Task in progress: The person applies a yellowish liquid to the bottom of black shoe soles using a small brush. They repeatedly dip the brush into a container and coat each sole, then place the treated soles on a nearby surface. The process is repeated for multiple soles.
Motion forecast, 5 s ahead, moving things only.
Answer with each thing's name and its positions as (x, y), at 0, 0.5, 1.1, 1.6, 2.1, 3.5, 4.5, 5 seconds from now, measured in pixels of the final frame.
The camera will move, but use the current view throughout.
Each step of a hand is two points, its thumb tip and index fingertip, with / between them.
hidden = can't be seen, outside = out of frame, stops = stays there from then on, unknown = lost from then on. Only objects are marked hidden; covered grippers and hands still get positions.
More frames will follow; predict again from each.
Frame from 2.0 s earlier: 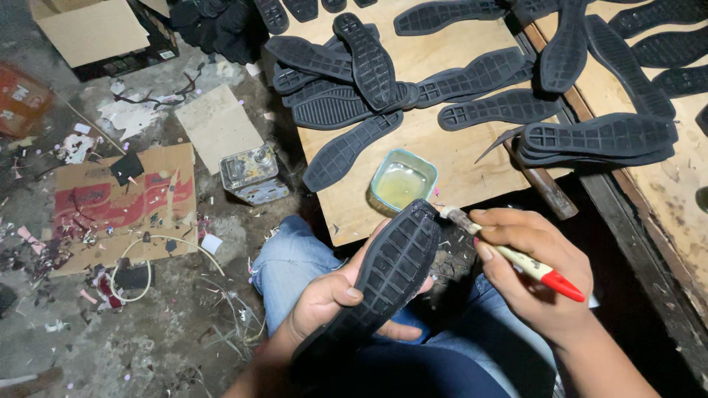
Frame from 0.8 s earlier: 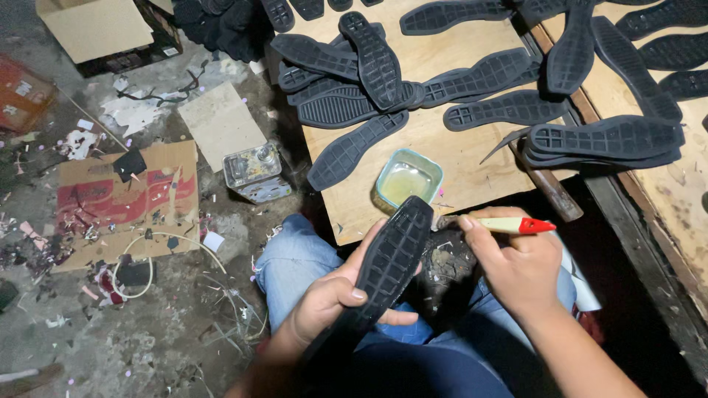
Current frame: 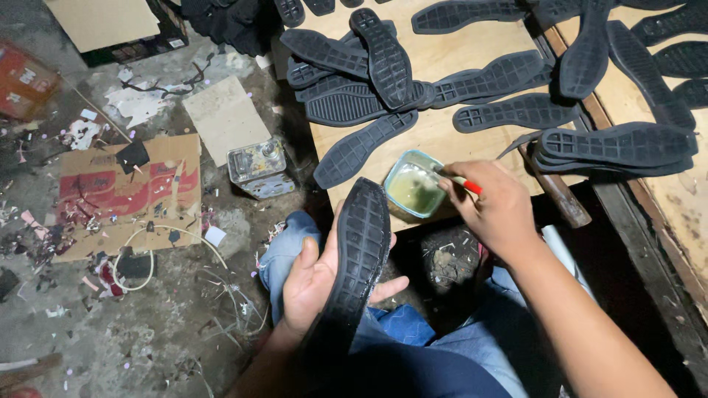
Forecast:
small brush with red-tipped cream handle: (456, 180) (490, 223) (503, 245) (470, 298) (428, 356) (505, 227) (425, 307) (418, 343)
black rubber shoe sole: (353, 265) (408, 278) (402, 280) (410, 267) (409, 254) (397, 285) (379, 220) (372, 204)
left hand: (306, 238)/(355, 202) (363, 257)/(412, 210) (341, 232)/(421, 212) (343, 210)/(426, 186) (332, 193)/(419, 168) (333, 234)/(423, 211) (312, 180)/(384, 152) (296, 159)/(371, 129)
right hand: (442, 189)/(449, 179) (469, 228)/(474, 219) (474, 250)/(483, 228) (445, 297)/(448, 278) (416, 355)/(415, 342) (483, 229)/(488, 213) (403, 314)/(407, 291) (407, 355)/(404, 337)

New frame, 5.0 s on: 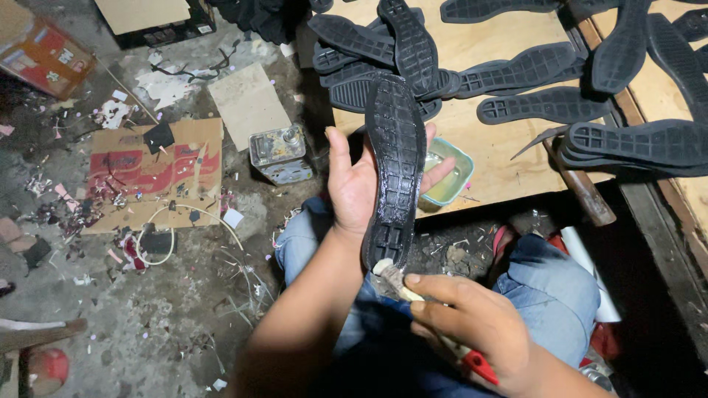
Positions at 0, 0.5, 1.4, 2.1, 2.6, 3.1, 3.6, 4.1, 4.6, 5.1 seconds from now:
small brush with red-tipped cream handle: (434, 318) (497, 274) (554, 230) (585, 182) (562, 222) (557, 233) (494, 355) (505, 316) (575, 341) (450, 180)
black rubber shoe sole: (395, 182) (401, 191) (425, 268) (428, 278) (417, 279) (416, 275) (418, 210) (458, 205) (420, 258) (352, 276)
left hand: (323, 134)/(399, 108) (335, 148)/(412, 122) (368, 222)/(457, 224) (384, 227)/(472, 241) (376, 226)/(467, 246) (376, 222)/(459, 239) (359, 159)/(441, 147) (397, 163)/(458, 132) (368, 194)/(428, 180) (302, 226)/(360, 204)
right hand: (422, 330)/(420, 311) (475, 279)/(478, 261) (537, 232)/(534, 220) (562, 186)/(563, 173) (540, 227)/(541, 211) (530, 239)/(537, 225) (467, 349)/(471, 336) (456, 348)/(502, 266) (545, 342)/(534, 309) (446, 189)/(445, 174)

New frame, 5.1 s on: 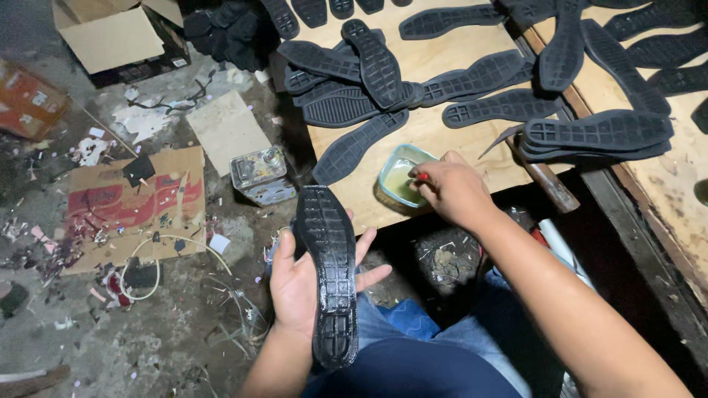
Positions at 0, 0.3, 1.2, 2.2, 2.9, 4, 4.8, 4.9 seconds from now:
small brush with red-tipped cream handle: (419, 180) (434, 185) (447, 316) (468, 259) (439, 351) outside outside outside
black rubber shoe sole: (332, 276) (334, 260) (377, 261) (381, 254) (357, 216) (697, 323) outside outside
left hand: (280, 233)/(333, 208) (282, 224)/(347, 196) (321, 227)/(396, 211) (331, 204)/(413, 202) (293, 176)/(356, 146) (609, 306)/(589, 229) (661, 378)/(642, 351) (660, 381)/(642, 353)
right hand: (416, 190)/(414, 176) (432, 194)/(434, 179) (443, 327)/(441, 310) (454, 272)/(459, 252) (423, 357)/(426, 330) outside/(653, 386) outside outside

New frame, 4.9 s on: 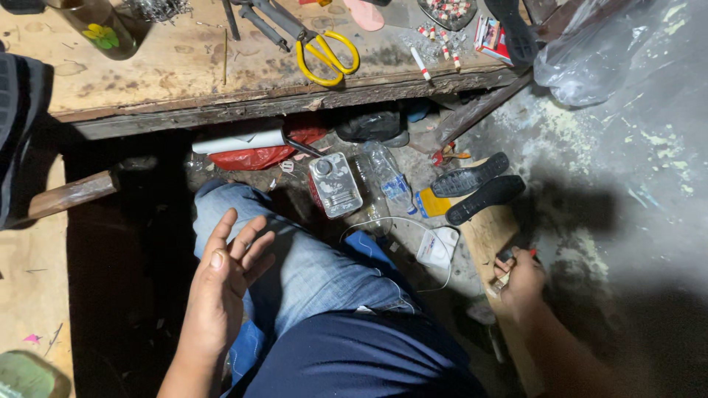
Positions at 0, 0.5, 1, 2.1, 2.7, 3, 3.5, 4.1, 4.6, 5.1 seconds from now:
small brush with red-tipped cream handle: (510, 272) (514, 243) (529, 229) (475, 255) (487, 252) (495, 246) (444, 243) outside outside outside
black rubber shoe sole: (512, 245) (474, 240) (491, 232) (506, 220) (504, 219) (507, 215) (497, 227) hidden hidden hidden
left hand: (218, 251)/(235, 211) (214, 256)/(231, 218) (226, 255)/(239, 225) (219, 259)/(239, 215) (221, 255)/(245, 215) (224, 252)/(248, 214) (177, 295)/(201, 245) outside/(120, 385) outside outside
right hand: (514, 238)/(511, 244) (500, 256)/(502, 231) (534, 232)/(520, 216) (460, 237)/(455, 235) (476, 232)/(483, 232) (482, 232)/(501, 225) (423, 237)/(423, 235) outside outside outside

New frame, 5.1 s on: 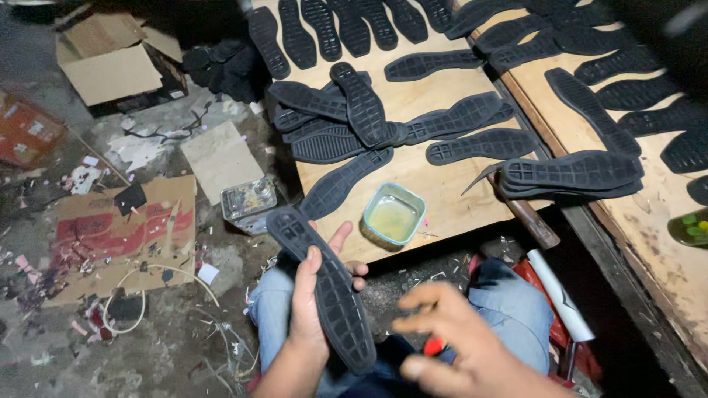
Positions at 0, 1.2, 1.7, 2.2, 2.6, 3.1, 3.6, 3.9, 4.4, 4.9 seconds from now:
small brush with red-tipped cream handle: (436, 346) (421, 236) (466, 255) (475, 279) (465, 298) (480, 279) (478, 280) (471, 306) (431, 343) (486, 284)
black rubber shoe sole: (329, 290) (321, 298) (337, 321) (350, 322) (351, 324) (379, 300) (385, 304) (373, 320) (369, 325) (362, 330)
left hand: (308, 249)/(317, 218) (290, 255)/(344, 247) (305, 317)/(355, 259) (320, 333)/(368, 268) (320, 330)/(366, 261) (356, 357)/(368, 263) (357, 368)/(381, 282) (350, 352)/(380, 268) (354, 340)/(381, 263) (341, 338)/(381, 266)
right hand: (412, 368)/(402, 330) (423, 246)/(416, 227) (464, 259)/(471, 242) (461, 283)/(469, 265) (450, 303)/(457, 288) (472, 272)/(481, 272) (464, 280)/(480, 274) (457, 308)/(475, 293) (405, 349)/(422, 332) (467, 274)/(483, 269)

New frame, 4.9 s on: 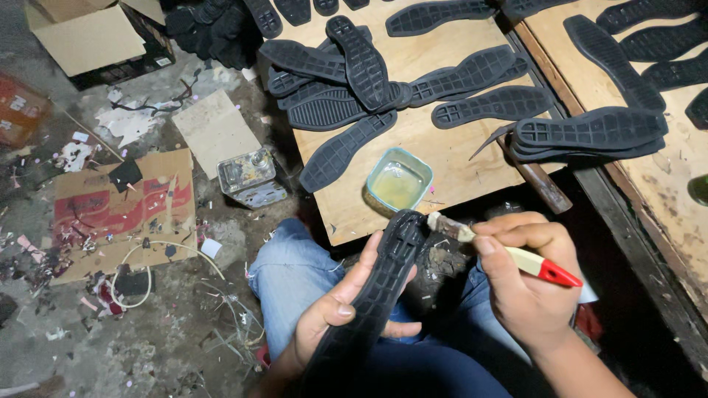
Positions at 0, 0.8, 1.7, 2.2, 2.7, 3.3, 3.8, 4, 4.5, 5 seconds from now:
small brush with red-tipped cream handle: (504, 252) (477, 257) (408, 189) (456, 204) (480, 236) (472, 295) (441, 335) (454, 301) (411, 190) (436, 194)
black rubber shoe sole: (368, 301) (366, 295) (329, 269) (332, 277) (359, 289) (363, 267) (360, 256) (364, 261) (321, 265) (315, 252)
left hand: (349, 312)/(388, 236) (340, 302)/(384, 230) (297, 289)/(340, 216) (282, 306)/(352, 219) (306, 326)/(382, 237) (316, 289)/(378, 209) (315, 277)/(367, 194) (317, 287)/(377, 203) (280, 277)/(329, 199) (270, 274)/(317, 188)
right hand: (484, 242)/(501, 236) (459, 264)/(471, 248) (404, 199)/(406, 185) (451, 210)/(451, 200) (473, 244)/(475, 231) (457, 315)/(459, 289) (424, 348)/(426, 328) (441, 315)/(441, 292) (406, 201)/(403, 184) (432, 201)/(434, 186)

